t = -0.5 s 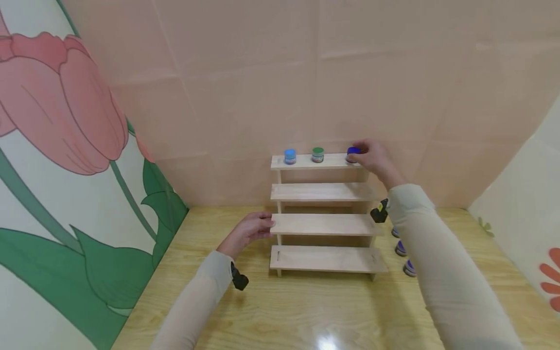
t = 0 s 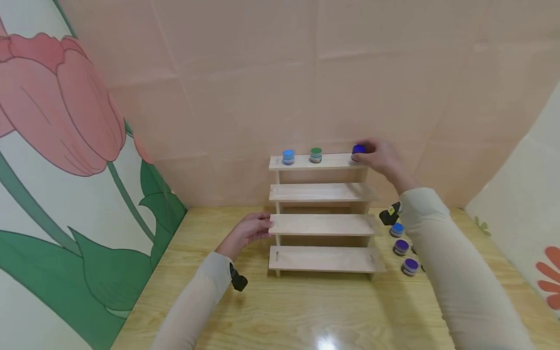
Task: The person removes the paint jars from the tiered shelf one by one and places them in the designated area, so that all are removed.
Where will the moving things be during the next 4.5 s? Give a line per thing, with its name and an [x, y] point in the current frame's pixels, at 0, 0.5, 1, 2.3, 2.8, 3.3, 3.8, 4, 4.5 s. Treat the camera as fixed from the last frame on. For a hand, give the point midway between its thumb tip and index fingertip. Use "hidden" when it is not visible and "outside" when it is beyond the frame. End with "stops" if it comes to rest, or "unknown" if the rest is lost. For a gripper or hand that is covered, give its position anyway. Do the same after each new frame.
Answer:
dark blue paint jar: [359, 153] [386, 163] [401, 182] [450, 238] [454, 253] [453, 259] [452, 264] stops
right hand: [365, 150] [390, 160] [408, 179] [457, 235] [461, 250] [461, 256] [460, 258] [461, 259] [450, 222]

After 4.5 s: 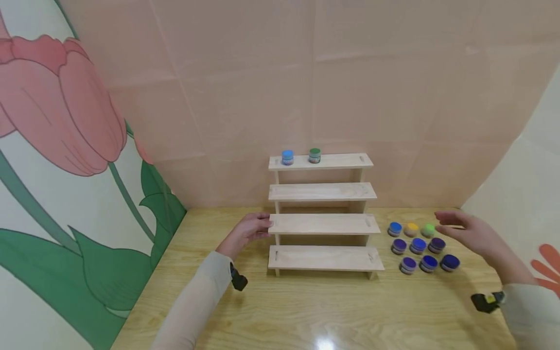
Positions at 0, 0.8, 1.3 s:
right hand: [447, 221] [392, 172] [365, 158]

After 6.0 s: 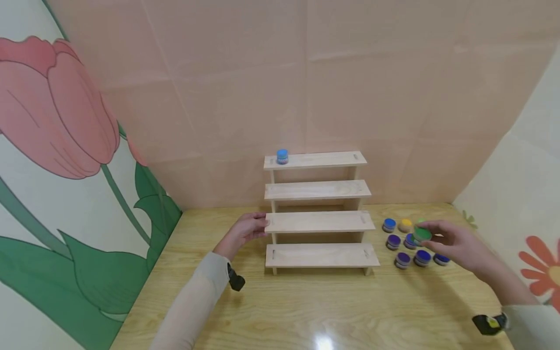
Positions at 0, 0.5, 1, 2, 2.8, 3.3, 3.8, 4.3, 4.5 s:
dark green paint jar: [421, 236] [423, 255] [422, 266] [416, 284] stops
right hand: [432, 236] [434, 252] [434, 265] [427, 280] [425, 269] [399, 218] [369, 183] [341, 166] [332, 162]

